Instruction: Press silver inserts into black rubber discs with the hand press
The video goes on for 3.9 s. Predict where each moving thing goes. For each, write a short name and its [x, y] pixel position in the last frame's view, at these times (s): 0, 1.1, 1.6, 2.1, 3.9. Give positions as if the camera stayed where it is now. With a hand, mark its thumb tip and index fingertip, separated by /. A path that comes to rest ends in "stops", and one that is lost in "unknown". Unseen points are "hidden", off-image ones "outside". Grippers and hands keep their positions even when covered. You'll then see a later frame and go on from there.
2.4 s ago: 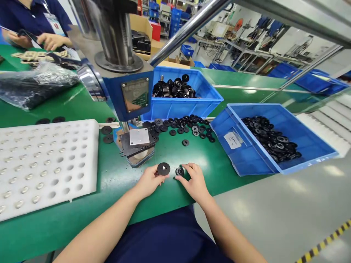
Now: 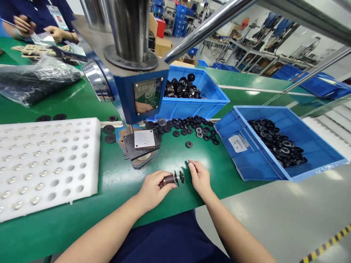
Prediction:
press lever with red knob: [206, 31] [206, 31] [206, 77] [207, 120] [200, 136]
cylindrical rotor with black disc: [169, 179] [138, 130] [139, 130] stops
small black ring disc: [182, 177] [143, 138] stops
left hand: [175, 183]/[174, 179] [150, 131]/[146, 126] [149, 133]/[148, 129] [149, 133]/[148, 128] [147, 133]/[145, 129]

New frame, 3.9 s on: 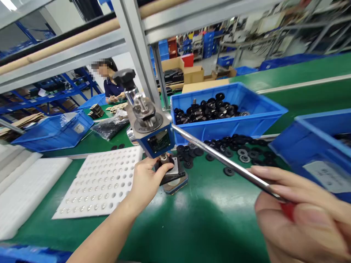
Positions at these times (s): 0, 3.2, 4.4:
press lever with red knob: [230, 165] [263, 31] [263, 31]
cylindrical rotor with black disc: [164, 161] [145, 214] hidden
small black ring disc: [166, 167] [148, 215] hidden
left hand: [169, 163]/[168, 159] [137, 216]/[147, 211] [175, 229]/[177, 228]
right hand: [285, 198]/[276, 189] [204, 224]/[198, 204] [195, 151]/[200, 139]

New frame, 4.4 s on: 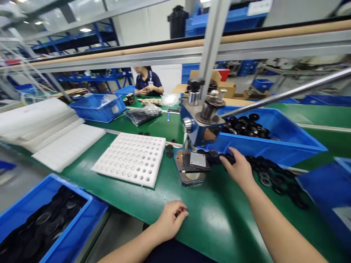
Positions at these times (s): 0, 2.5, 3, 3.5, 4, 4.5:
cylindrical rotor with white shaft: hidden [215, 209] [216, 208] [217, 211] [215, 207] [212, 202]
flat black rubber disc: hidden [222, 206] [223, 207] [223, 210] [221, 205] [215, 201]
left hand: [186, 212]/[187, 212] [220, 224]/[215, 211] [222, 220]/[222, 214] [223, 220]/[224, 216] [222, 213]/[220, 210] [221, 212]/[217, 207]
right hand: [220, 156]/[225, 147] [219, 208]/[216, 202] [226, 212]/[219, 202] [227, 216]/[219, 202] [218, 219]/[218, 199] [256, 186]/[265, 181]

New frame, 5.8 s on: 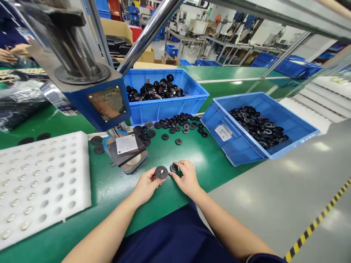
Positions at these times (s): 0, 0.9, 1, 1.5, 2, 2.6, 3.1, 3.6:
cylindrical rotor with white shaft: [160, 174] [158, 175] [157, 177] [158, 179] [158, 181] [160, 183] [111, 161] [112, 136]
flat black rubber disc: [162, 172] [160, 173] [161, 175] [160, 179] [160, 180] [166, 175] [131, 155] [122, 142]
small black ring disc: [174, 168] [170, 170] [166, 176] [163, 180] [163, 181] [172, 173] [139, 153] [125, 144]
left hand: [165, 179]/[165, 175] [166, 177]/[165, 176] [165, 178]/[165, 177] [164, 180]/[166, 177] [161, 181]/[165, 177] [167, 181]/[166, 179] [122, 164]/[114, 156] [124, 139]/[117, 134]
right hand: [170, 172]/[173, 164] [169, 175]/[170, 166] [165, 182]/[164, 171] [162, 187]/[162, 177] [162, 187]/[162, 180] [169, 179]/[169, 171] [175, 164]/[170, 166] [174, 166]/[169, 167]

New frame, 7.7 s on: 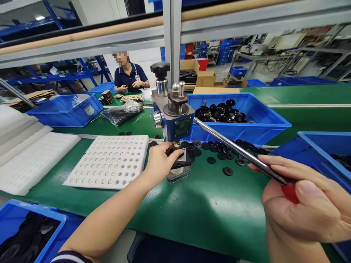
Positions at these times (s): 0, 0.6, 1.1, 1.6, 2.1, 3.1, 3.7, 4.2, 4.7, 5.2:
press lever with red knob: [244, 153] [224, 150] [221, 150] [217, 151] [230, 80] stops
cylindrical rotor with white shaft: [176, 146] [175, 147] [176, 147] [171, 149] [172, 195] [174, 207] stops
flat black rubber disc: [177, 152] [177, 152] [178, 152] [173, 154] [175, 196] [178, 208] stops
small black ring disc: [177, 155] [177, 154] [178, 155] [174, 156] [177, 197] [179, 209] stops
left hand: [180, 149]/[180, 149] [181, 150]/[178, 149] [181, 149]/[177, 147] [182, 148]/[175, 147] [170, 191]/[172, 191] [173, 200]/[176, 203] [174, 202]/[177, 201] [175, 203]/[177, 200] [175, 203]/[177, 199] [174, 204]/[175, 197]
right hand: [287, 182]/[279, 166] [257, 178]/[256, 168] [253, 180]/[246, 168] [257, 180]/[239, 171] unknown

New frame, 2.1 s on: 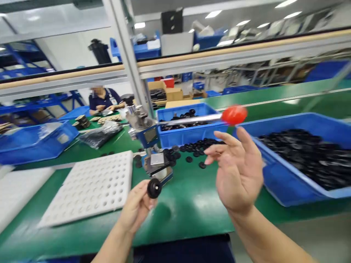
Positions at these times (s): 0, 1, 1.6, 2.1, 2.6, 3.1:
cylindrical rotor with white shaft: [152, 188] [158, 202] stops
flat black rubber disc: [154, 188] [160, 201] stops
small black ring disc: [156, 189] [161, 201] stops
left hand: [148, 184]/[152, 187] [155, 196]/[160, 199] [157, 197]/[160, 198] [157, 198]/[161, 198] [158, 199]/[160, 197] [156, 200]/[158, 195]
right hand: [219, 157]/[227, 135] [167, 199]/[165, 199] [171, 199]/[166, 200] [171, 199]/[166, 200] [171, 199]/[166, 200] [168, 204]/[163, 196]

